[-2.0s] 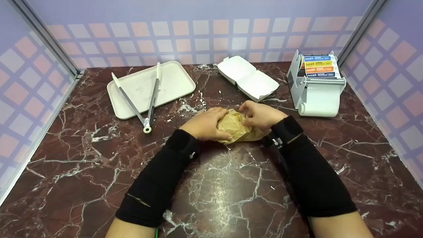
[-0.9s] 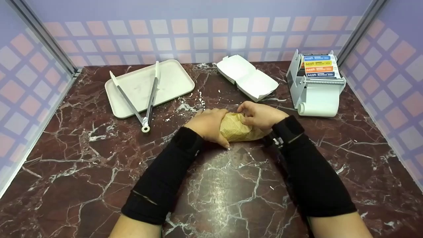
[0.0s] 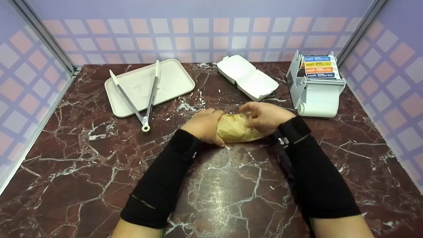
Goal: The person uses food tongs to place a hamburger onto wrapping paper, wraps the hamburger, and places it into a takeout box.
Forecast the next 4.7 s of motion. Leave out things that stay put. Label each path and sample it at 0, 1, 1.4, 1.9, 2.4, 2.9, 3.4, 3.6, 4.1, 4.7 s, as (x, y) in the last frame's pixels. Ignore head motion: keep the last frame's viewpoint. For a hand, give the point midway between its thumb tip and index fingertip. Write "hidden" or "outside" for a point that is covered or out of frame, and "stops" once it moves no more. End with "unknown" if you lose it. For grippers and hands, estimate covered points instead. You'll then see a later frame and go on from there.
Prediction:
hamburger wrapped in brown paper: (235, 128) (232, 128) (231, 124) (223, 123) (214, 121) (216, 123) (212, 120) (211, 125) stops
left hand: (222, 127) (217, 127) (216, 125) (217, 124) (221, 125) (220, 126) (220, 125) (212, 114) (203, 119) (202, 122)
right hand: (241, 115) (252, 106) (245, 96) (223, 102) (217, 115) (216, 117) (216, 117) (215, 117) stops

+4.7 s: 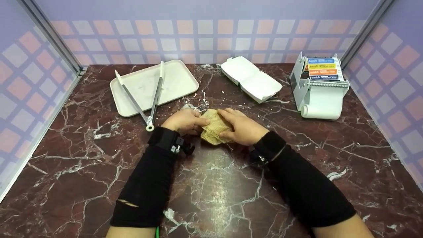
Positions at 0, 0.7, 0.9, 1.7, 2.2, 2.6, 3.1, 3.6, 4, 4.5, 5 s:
hamburger wrapped in brown paper: (214, 127) (215, 129) (214, 129) (215, 129) (220, 128) (222, 128) (227, 128) (229, 127) stops
left hand: (205, 123) (204, 124) (204, 124) (212, 117) (219, 128) (222, 124) (222, 125) (223, 122) stops
right hand: (216, 120) (215, 125) (214, 128) (216, 128) (218, 130) (220, 128) (229, 127) (270, 94) (312, 85) (331, 88) (336, 91)

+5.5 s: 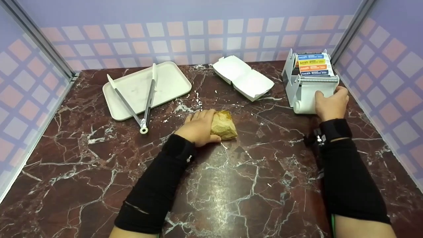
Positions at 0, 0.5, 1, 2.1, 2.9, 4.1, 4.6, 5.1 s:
dark sticker label: (314, 73) (314, 73) (314, 73) (314, 73) (317, 80) (315, 79) (253, 93) (231, 105)
right hand: (325, 87) (329, 88) (321, 90) (320, 97) (323, 83) (322, 71) (251, 93) (227, 104)

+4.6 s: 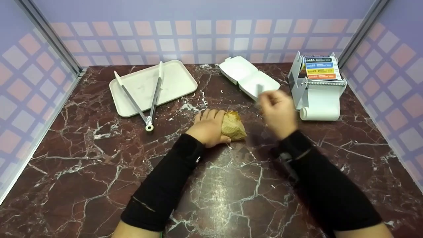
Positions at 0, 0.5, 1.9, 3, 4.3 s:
hamburger wrapped in brown paper: (232, 126) (230, 129) (218, 127) hidden (220, 124)
dark sticker label: (260, 94) (237, 105) (229, 104) hidden (210, 124)
left hand: (225, 122) (223, 123) (226, 138) (228, 150) (229, 141)
right hand: (258, 93) (234, 104) (223, 103) (209, 117) (221, 121)

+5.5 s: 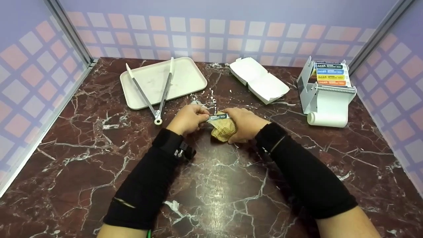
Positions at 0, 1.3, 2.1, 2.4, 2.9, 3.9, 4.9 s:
hamburger wrapped in brown paper: (223, 128) (225, 128) (226, 127) (231, 125) (252, 123) (259, 124) (265, 125)
white clamshell takeout box: (259, 80) (259, 80) (259, 80) (259, 80) (259, 80) (261, 79) (248, 82)
dark sticker label: (217, 118) (222, 117) (224, 116) (230, 114) (252, 113) (256, 113) (263, 115)
left hand: (207, 115) (212, 124) (219, 111) (213, 106) (213, 109) (251, 96) (235, 101)
right hand: (223, 125) (224, 125) (225, 124) (231, 123) (251, 121) (262, 114) (267, 121)

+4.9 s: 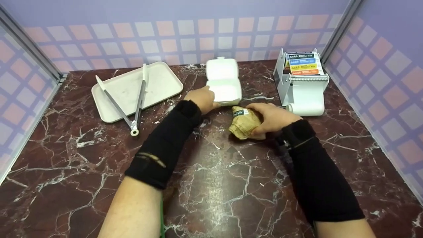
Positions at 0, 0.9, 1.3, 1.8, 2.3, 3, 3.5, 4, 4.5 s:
hamburger wrapped in brown paper: (245, 123) (253, 115) (252, 115) (252, 112) (237, 103) (219, 116) (216, 123) (218, 125) (219, 125)
white clamshell takeout box: (223, 81) (210, 106) (210, 108) (211, 108) (213, 109) (216, 110) stops
dark sticker label: (241, 113) (251, 106) (250, 105) (250, 102) (236, 94) (217, 107) (214, 114) (212, 117) (211, 118)
left hand: (213, 102) (197, 134) (203, 124) (201, 123) (204, 126) (207, 128) (206, 132) (207, 130) (205, 127)
right hand: (246, 119) (255, 112) (253, 113) (253, 110) (236, 103) (221, 113) (218, 120) (220, 123) (223, 122)

